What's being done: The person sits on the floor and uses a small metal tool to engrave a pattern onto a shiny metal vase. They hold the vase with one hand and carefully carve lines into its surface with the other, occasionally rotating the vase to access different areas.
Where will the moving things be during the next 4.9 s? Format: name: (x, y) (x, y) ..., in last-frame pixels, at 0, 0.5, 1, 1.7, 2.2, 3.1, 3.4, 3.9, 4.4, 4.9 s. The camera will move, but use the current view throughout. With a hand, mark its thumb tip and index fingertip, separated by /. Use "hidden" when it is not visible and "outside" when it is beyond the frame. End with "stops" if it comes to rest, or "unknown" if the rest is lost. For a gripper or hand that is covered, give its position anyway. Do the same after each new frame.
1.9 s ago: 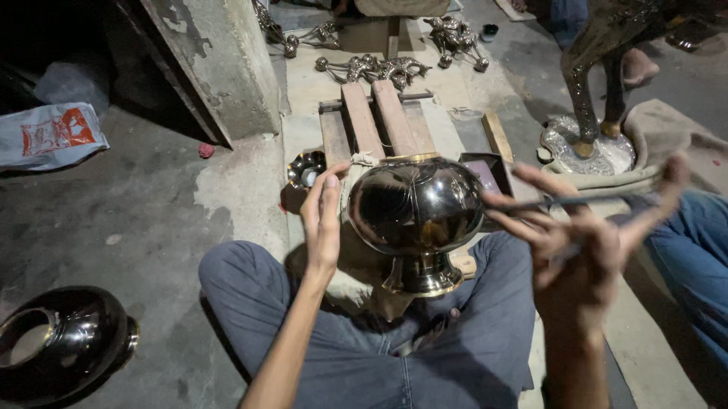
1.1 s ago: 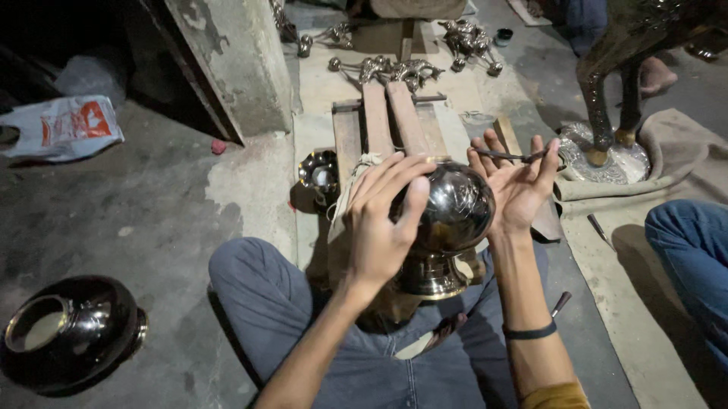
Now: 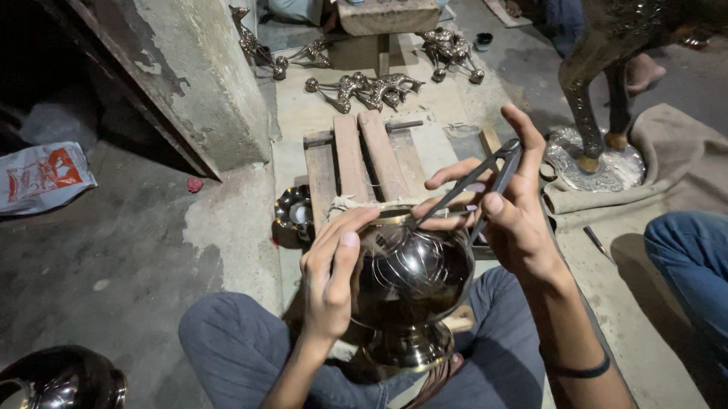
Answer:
shiny black engraved metal vase: (409, 282) (414, 283) (415, 285) (417, 284) (414, 281) (411, 278) (412, 277) (400, 267) stops
metal divider compass: (480, 186) (471, 183) (477, 179) (477, 176) (495, 205) (483, 251) (495, 250) (573, 291) (510, 381) hidden
left hand: (348, 233)/(372, 215) (346, 239)/(371, 218) (347, 241)/(372, 221) (349, 242)/(372, 221) (345, 237)/(370, 216) (347, 234)/(371, 210) (346, 235)/(370, 210) (428, 333)/(425, 294) outside/(464, 407) outside
right hand: (487, 195)/(512, 104) (477, 187)/(498, 101) (475, 184)/(498, 102) (467, 184)/(489, 105) (446, 275)/(500, 142) (447, 301)/(497, 209) (455, 304)/(468, 189) (529, 339)/(600, 233) outside/(496, 367) outside

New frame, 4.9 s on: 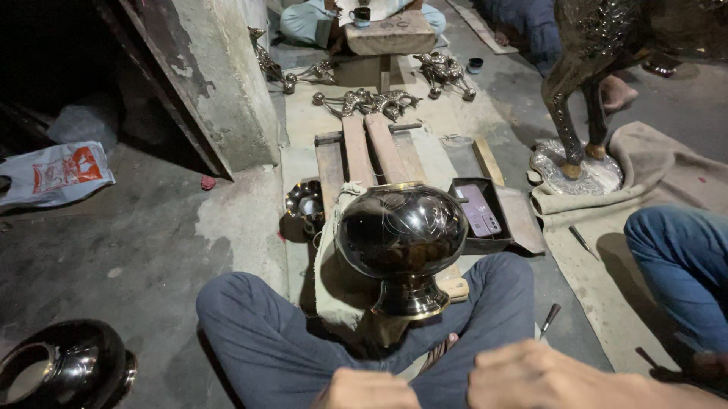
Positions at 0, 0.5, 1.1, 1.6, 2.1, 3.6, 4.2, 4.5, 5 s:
metal divider compass: hidden hidden (537, 329) (536, 320) (516, 189) (489, 181) (486, 200) (482, 218) (574, 259)
left hand: outside/(407, 408) outside (498, 351)/(484, 335) (507, 358)/(500, 335) (430, 278)/(425, 256) (442, 298)/(380, 238) (440, 294)/(379, 232) (436, 290)/(381, 228) (443, 308)/(401, 240)
right hand: outside outside/(507, 405) (463, 281)/(462, 235) (585, 345)/(512, 270) (540, 157)/(480, 177) (497, 167)/(464, 189) (474, 184)/(459, 202) (464, 197)/(453, 208) (578, 257)/(534, 265)

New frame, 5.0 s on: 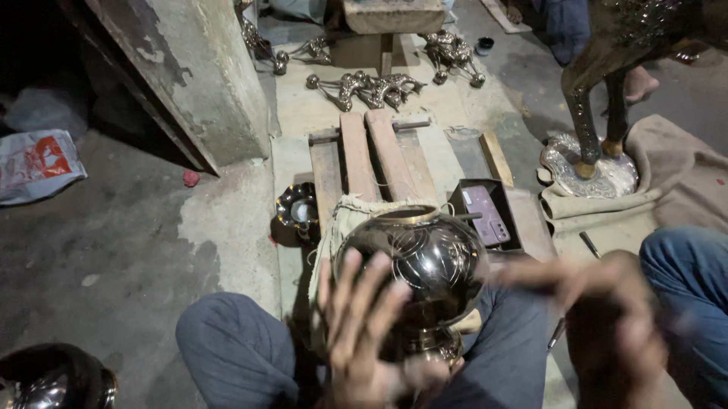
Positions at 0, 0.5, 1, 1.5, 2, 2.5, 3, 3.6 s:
metal divider compass: (614, 312) hidden hidden hidden hidden (546, 203) (495, 183) (490, 185)
left hand: (458, 362)/(411, 282) outside outside outside outside (379, 310)/(385, 293) (390, 343)/(386, 314) (392, 357)/(390, 324)
right hand: (623, 315)/(562, 309) (494, 404)/(506, 397) outside/(438, 400) outside/(432, 404) outside/(448, 401) (552, 270)/(579, 122) (520, 201)/(522, 115) (528, 175)/(499, 132)

